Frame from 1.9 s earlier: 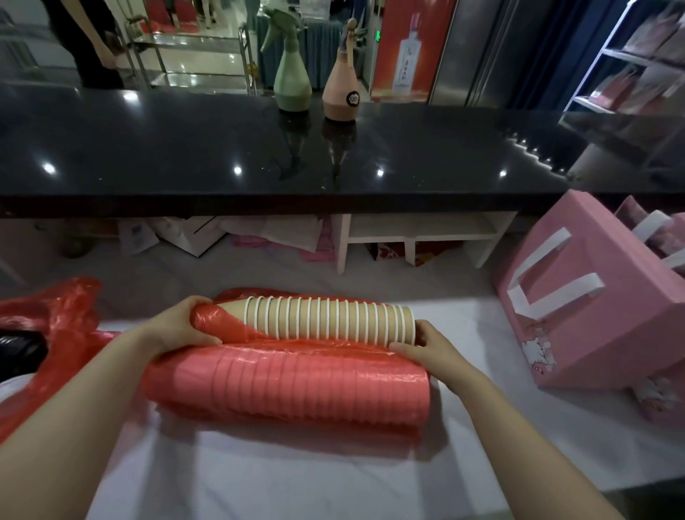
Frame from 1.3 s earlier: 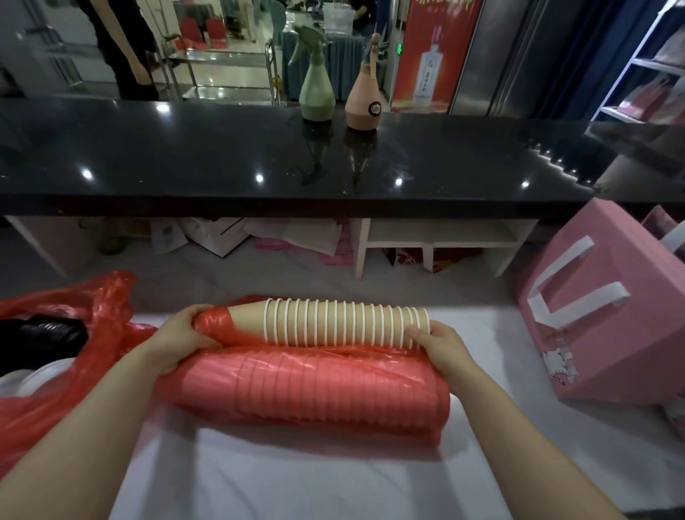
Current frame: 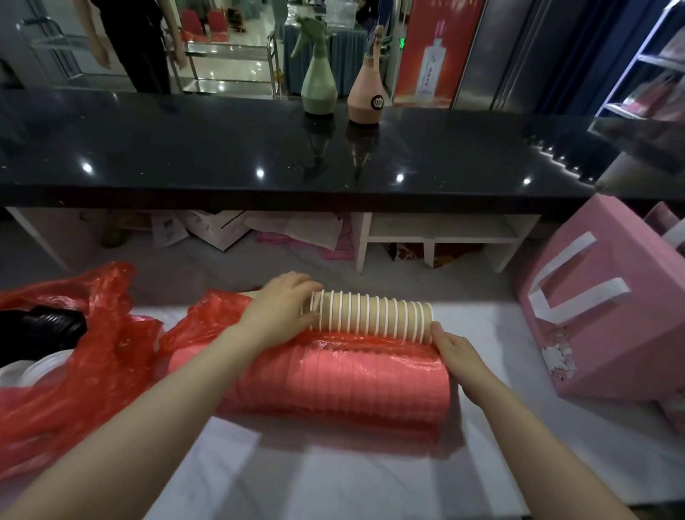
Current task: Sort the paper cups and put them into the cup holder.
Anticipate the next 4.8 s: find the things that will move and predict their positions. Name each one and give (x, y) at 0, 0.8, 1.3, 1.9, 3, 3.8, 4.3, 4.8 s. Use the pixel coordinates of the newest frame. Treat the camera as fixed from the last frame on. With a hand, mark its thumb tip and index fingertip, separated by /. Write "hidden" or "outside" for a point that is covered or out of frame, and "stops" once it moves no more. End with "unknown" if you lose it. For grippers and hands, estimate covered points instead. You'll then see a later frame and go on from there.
stack of brown paper cups: (337, 313) (335, 314) (326, 298) (311, 309) (243, 331) hidden hidden hidden
long red plastic bag: (305, 367) (297, 368) (294, 369) (294, 372) (213, 350) stops
left hand: (318, 312)/(322, 283) (383, 349)/(391, 287) (365, 318)/(348, 259) (207, 295)/(186, 293) (33, 315)/(24, 310) unknown
right hand: (432, 321)/(417, 346) (438, 372)/(430, 359) (388, 301)/(385, 292) (380, 306)/(376, 298) (388, 321)/(378, 309) unknown

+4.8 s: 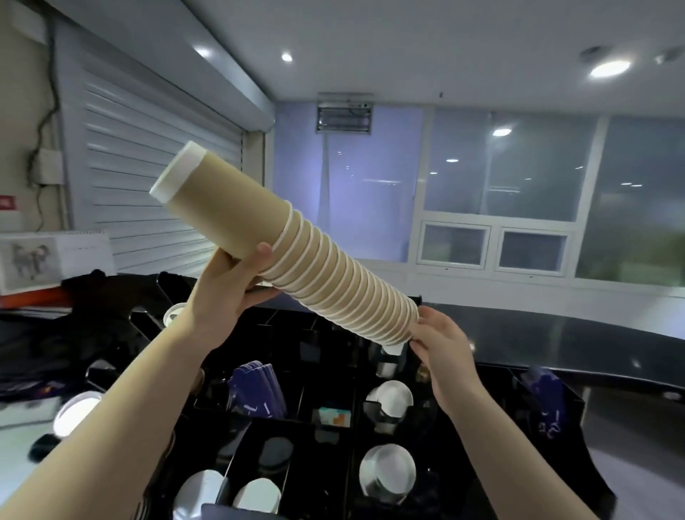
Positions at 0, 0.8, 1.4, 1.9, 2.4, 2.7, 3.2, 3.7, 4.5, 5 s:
stack of brown paper cups: (294, 252) (31, 230) (27, 222) (115, 228) (138, 257) (122, 259) (123, 261) hidden hidden hidden
left hand: (267, 245)/(268, 232) outside outside/(13, 205) (94, 218)/(88, 194) (137, 275)/(130, 243) (127, 282)/(131, 258) (171, 386)/(190, 339) outside/(553, 496) unknown
right hand: (409, 329)/(409, 308) (205, 284)/(215, 275) (174, 291)/(168, 290) (193, 299)/(193, 305) (185, 299)/(187, 308) (152, 308)/(163, 303) (198, 390)/(213, 366) outside unknown

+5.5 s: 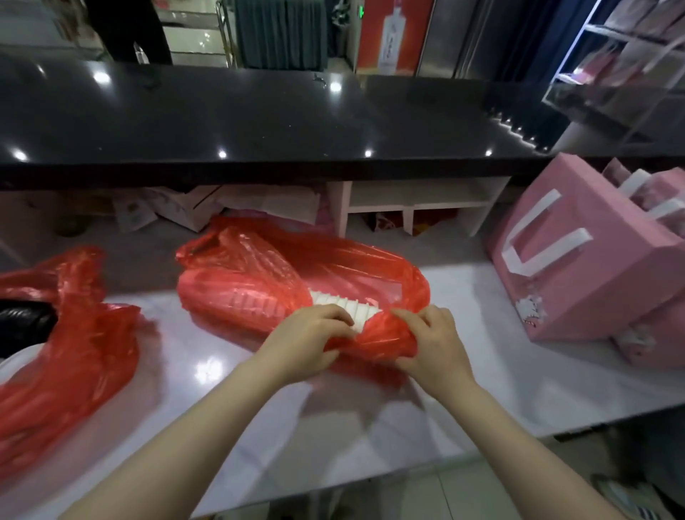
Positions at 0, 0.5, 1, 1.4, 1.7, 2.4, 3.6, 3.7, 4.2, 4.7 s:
stack of white paper cups: (300, 309) (323, 313) (323, 308) (320, 309) (328, 313) (317, 306) (328, 311) (338, 305) (345, 281) (337, 279)
long red plastic bag: (302, 295) (325, 298) (321, 297) (326, 295) (336, 309) (309, 312) (295, 321) (298, 321) (318, 321) (334, 335)
left hand: (340, 350)/(353, 336) (370, 354)/(397, 303) (391, 355)/(401, 293) (393, 318)/(392, 283) (257, 266)/(263, 250) (212, 306)/(208, 270) (178, 325)/(186, 285) (179, 326)/(188, 281) (205, 296)/(211, 253) (218, 275)/(210, 250)
right hand: (385, 362)/(396, 309) (428, 373)/(424, 331) (442, 376)/(437, 358) (437, 333)/(433, 314) (447, 344)/(438, 328) (397, 362)/(402, 323) (425, 324)/(424, 319) (430, 322)/(429, 318) (448, 302)/(447, 298) (443, 289)/(436, 286)

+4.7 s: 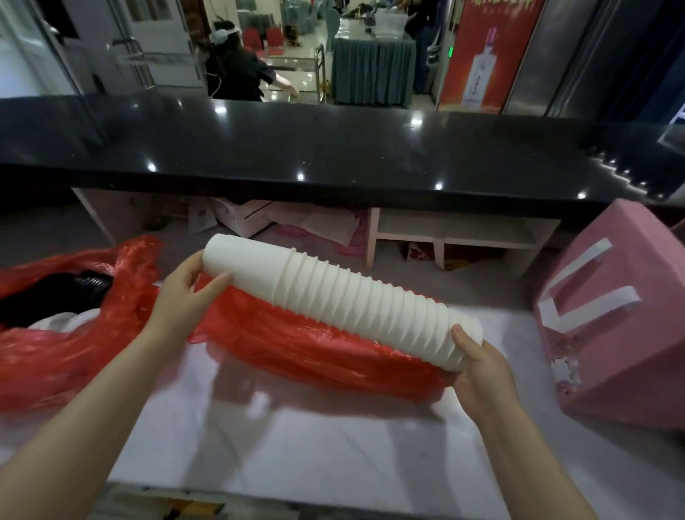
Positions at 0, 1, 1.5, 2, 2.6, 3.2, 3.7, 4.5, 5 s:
stack of white paper cups: (340, 298) outside hidden hidden hidden hidden hidden hidden hidden
right hand: (450, 328)/(449, 324) (204, 443)/(205, 395) unknown

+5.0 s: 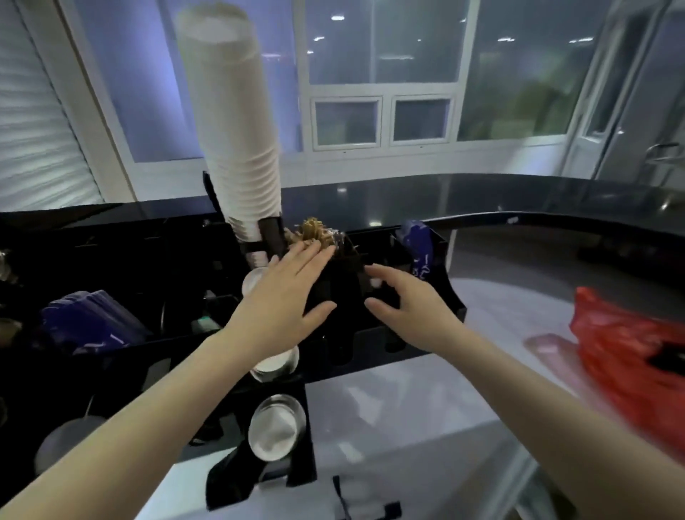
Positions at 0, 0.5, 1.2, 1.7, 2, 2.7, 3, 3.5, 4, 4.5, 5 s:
red plastic bag of lids: (634, 359) (634, 359) (634, 359) outside outside outside outside outside outside outside outside
stack of white cup lids: outside outside outside outside outside outside outside outside (673, 410) (676, 408) outside
left hand: (334, 299)/(332, 241) (657, 366)/(658, 317) outside (667, 385)/outside (651, 398)/outside outside outside (679, 469)/(642, 382) (670, 464)/(633, 380) (652, 449)/(640, 371) outside/(680, 343)
right hand: (364, 297)/(363, 260) outside outside outside outside outside outside outside (684, 407)/(680, 414) outside/(682, 409) outside

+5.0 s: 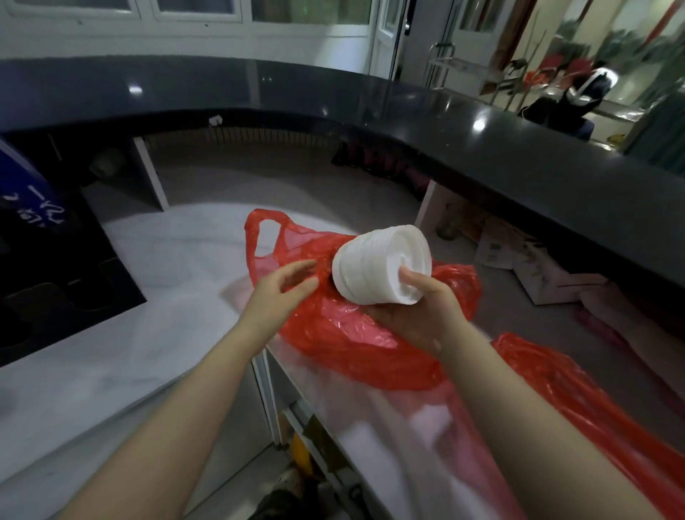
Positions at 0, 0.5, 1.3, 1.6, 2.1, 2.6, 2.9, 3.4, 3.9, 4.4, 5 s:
stack of white cup lids: (381, 266) (320, 321) outside hidden hidden hidden hidden hidden outside outside outside
left hand: (320, 283)/(318, 256) (324, 332)/(287, 269) outside unknown
right hand: (390, 272)/(373, 262) (314, 338)/(314, 284) outside unknown

